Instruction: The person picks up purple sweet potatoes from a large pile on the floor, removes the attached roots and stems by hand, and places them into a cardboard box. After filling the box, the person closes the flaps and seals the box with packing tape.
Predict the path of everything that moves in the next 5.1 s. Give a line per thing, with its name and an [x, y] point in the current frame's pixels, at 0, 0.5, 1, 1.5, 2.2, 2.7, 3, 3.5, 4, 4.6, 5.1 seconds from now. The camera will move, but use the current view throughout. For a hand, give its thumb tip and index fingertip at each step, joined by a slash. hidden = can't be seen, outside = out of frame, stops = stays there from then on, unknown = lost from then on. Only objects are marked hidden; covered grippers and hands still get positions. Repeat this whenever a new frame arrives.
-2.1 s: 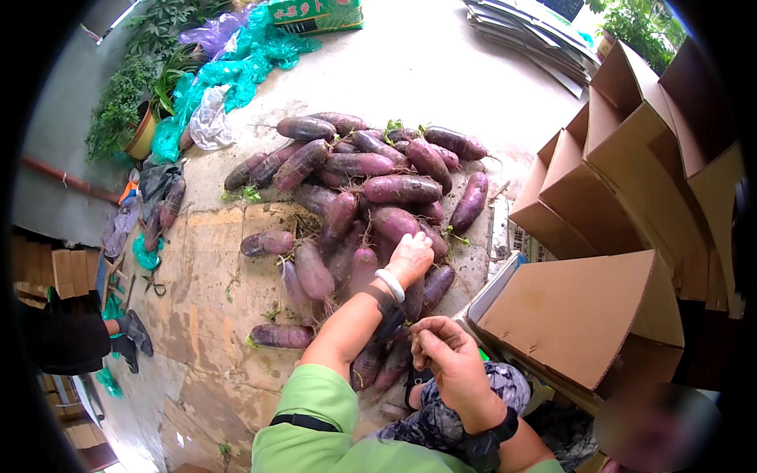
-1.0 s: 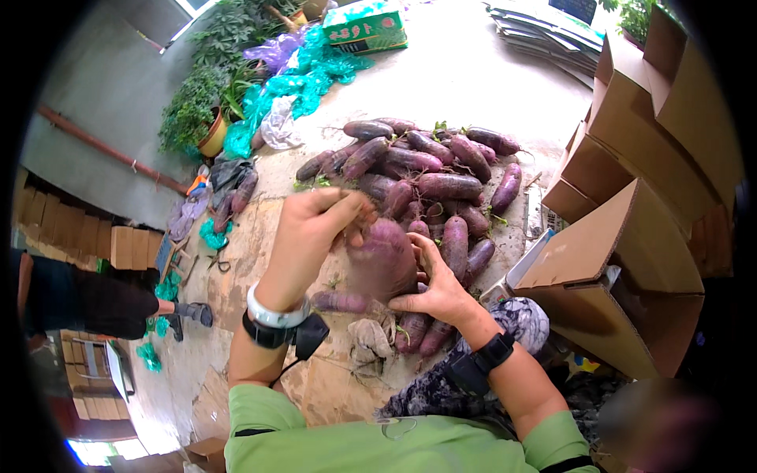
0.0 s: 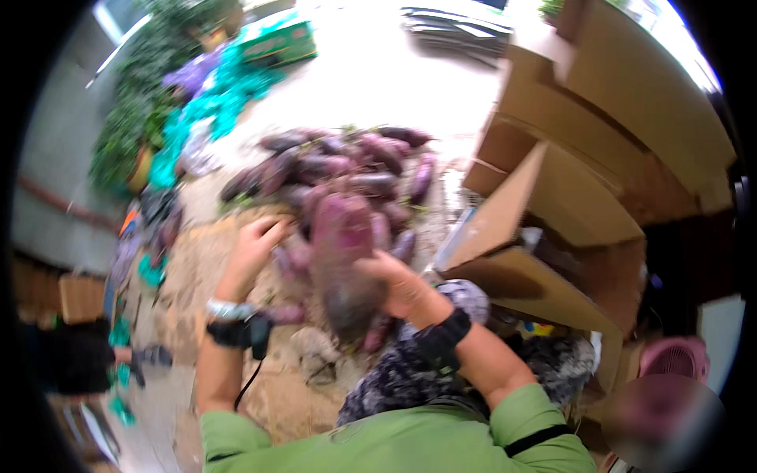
plump purple sweet potato: [347, 266] [646, 227] [532, 228] [513, 272] [507, 266] hidden hidden hidden hidden hidden hidden
long muddy purple sweet potato: [338, 245] [338, 245] [338, 245] [338, 245] [338, 245] [338, 245] [338, 245] [338, 245] [338, 245] [338, 245] [308, 256]
left hand: [283, 221]/[292, 222] [505, 247]/[548, 248] [493, 234]/[487, 231] [504, 235]/[492, 232] [508, 236]/[499, 239] [531, 234]/[529, 237] [376, 177]/[394, 156] [307, 311]/[306, 305] [329, 248]/[328, 239] [323, 216]/[329, 219] [292, 248]/[298, 255]
right hand: [359, 262]/[339, 246] [668, 281]/[652, 201] [574, 255]/[568, 191] [538, 287]/[529, 234] [525, 277]/[519, 238] [558, 289]/[554, 270] [595, 256]/[589, 233] [403, 323]/[393, 298] [362, 345]/[359, 331] [366, 358]/[364, 346] [356, 332]/[360, 324]

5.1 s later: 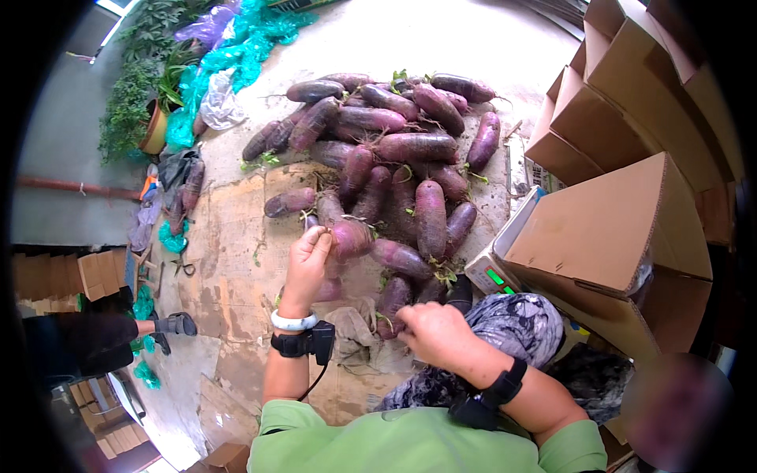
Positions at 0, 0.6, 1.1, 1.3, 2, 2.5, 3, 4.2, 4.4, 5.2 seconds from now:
long muddy purple sweet potato: [349, 240] [304, 338] [284, 373] [249, 366] [285, 324] [396, 254] [392, 280] [349, 317] [349, 320] hidden
dirty beige cloth: [350, 332] [350, 332] [350, 332] [350, 332] [350, 332] [350, 332] [339, 324] [317, 265] [314, 261] [371, 336]
left hand: [329, 230]/[336, 237] [199, 318]/[222, 329] [238, 351]/[250, 350] [199, 326]/[213, 331] [194, 200]/[230, 174] [381, 340]/[401, 325] [372, 328]/[365, 321] [326, 284]/[328, 273] [327, 272]/[330, 261] [357, 301]/[362, 265]
right hand: [403, 335]/[409, 323] [356, 356]/[328, 266] [364, 268]/[359, 263] [339, 261]/[346, 223] [326, 339]/[317, 251] [414, 269]/[390, 230] [414, 265]/[391, 243] [368, 321]/[370, 269] [368, 324]/[369, 272] [538, 428]/[546, 249]

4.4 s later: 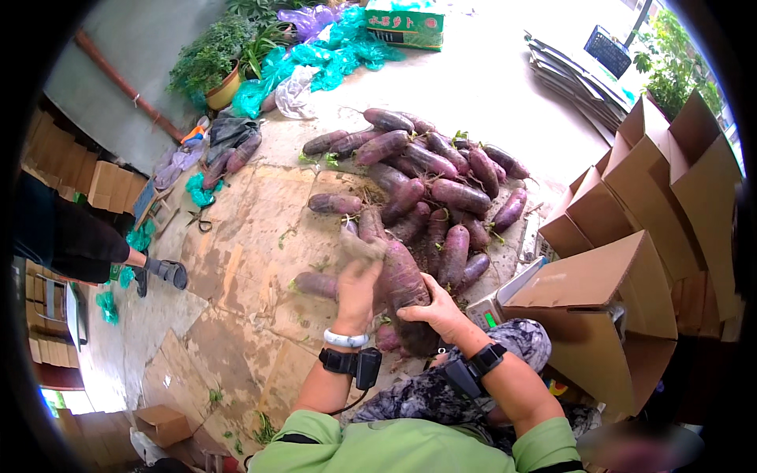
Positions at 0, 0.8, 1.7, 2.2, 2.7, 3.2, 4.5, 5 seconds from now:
long muddy purple sweet potato: [406, 291] [651, 296] [700, 284] [661, 296] [624, 309] [630, 316] hidden hidden
dirty beige cloth: [361, 252] [369, 330] stops
left hand: [377, 261]/[381, 253] [415, 279]/[428, 253] [589, 303]/[581, 301] [592, 300]/[587, 294] [594, 310]/[589, 306] [603, 294]/[599, 292] [341, 304]/[346, 296] [348, 318]/[352, 310]
right hand: [400, 312]/[406, 275] [562, 349]/[566, 244] [620, 317]/[635, 270] [583, 347]/[595, 304] [579, 344]/[587, 320] [595, 363]/[599, 354] [619, 332]/[623, 312] [544, 317]/[550, 294]

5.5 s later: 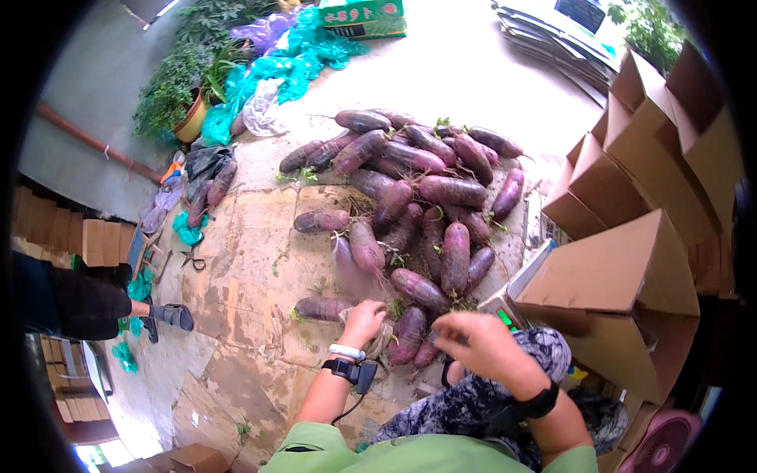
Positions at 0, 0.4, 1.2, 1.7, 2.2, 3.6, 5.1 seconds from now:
purple sweet potato with green stem: [331, 150] [331, 150] [331, 150] [331, 150] [331, 150] [339, 146] [352, 207]
left hand: [384, 311]/[383, 304] [392, 283]/[387, 286] [431, 253]/[424, 237] [403, 181]/[402, 164] [331, 193]/[321, 178] [317, 220]/[320, 218] [322, 226]/[323, 236]
right hand: [443, 341]/[443, 325] [430, 347]/[428, 334] [433, 340]/[433, 326] [439, 328]/[437, 308] [448, 297]/[441, 285] [440, 276]/[434, 264] [416, 312]/[413, 307]

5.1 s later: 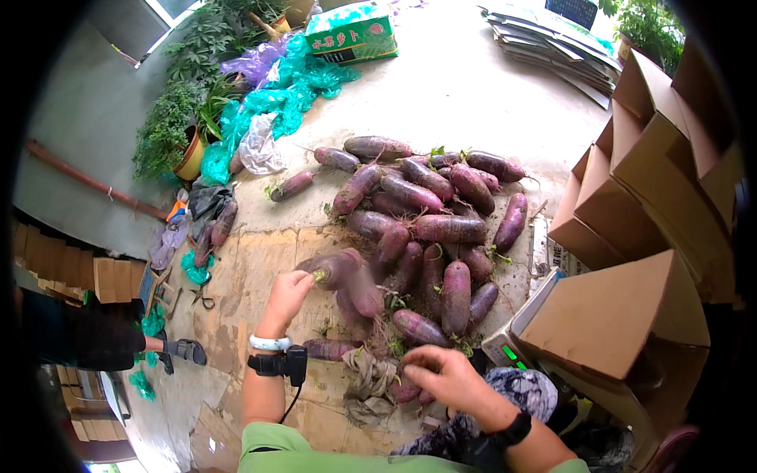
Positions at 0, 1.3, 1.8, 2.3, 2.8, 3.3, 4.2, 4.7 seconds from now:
purple sweet potato with green stem: [337, 268] [437, 370] [442, 372] [431, 354] [428, 384] [457, 400] [411, 375] [392, 374]
dirty beige cloth: [369, 383] [369, 383] [369, 383] [369, 383] [369, 383] [369, 383] [373, 372] [357, 356]
left hand: [314, 280]/[317, 288] [327, 390]/[321, 385] [323, 381]/[326, 388] [344, 376]/[349, 386] [326, 344]/[336, 341] [351, 333]/[346, 311] [363, 370]/[365, 362] [379, 362]/[368, 341]
right hand: [406, 371]/[405, 363] [376, 346]/[391, 314] [379, 347]/[398, 312] [375, 341]/[409, 312] [397, 361]/[403, 323] [446, 378]/[430, 334] [401, 375]/[420, 335] [392, 385]/[413, 340]

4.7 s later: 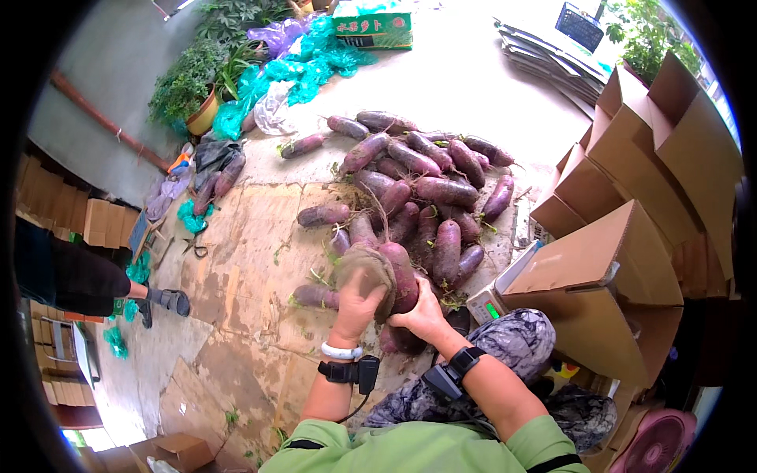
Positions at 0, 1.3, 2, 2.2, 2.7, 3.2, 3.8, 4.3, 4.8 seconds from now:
purple sweet potato with green stem: [400, 284] [403, 288] [413, 271] [455, 257] hidden [638, 254] [575, 309] [585, 308] [585, 308]
dirty beige cloth: [364, 274] [372, 269] [359, 297] [368, 303] [398, 321] stops
left hand: [381, 288]/[373, 268] [379, 277]/[372, 252] [347, 318]/[348, 304] [361, 293]/[366, 277] [604, 276]/[629, 274] [595, 278]/[602, 272] [591, 272]/[584, 267] [594, 270]/[592, 273] [611, 283]/[617, 279]
right hand: [389, 317]/[410, 277] [395, 320]/[416, 276] [401, 298]/[420, 255] [441, 304]/[464, 232] [698, 328]/[719, 279] [625, 293]/[640, 246] [581, 337]/[582, 299] [609, 315]/[608, 291] [665, 394]/[672, 377]

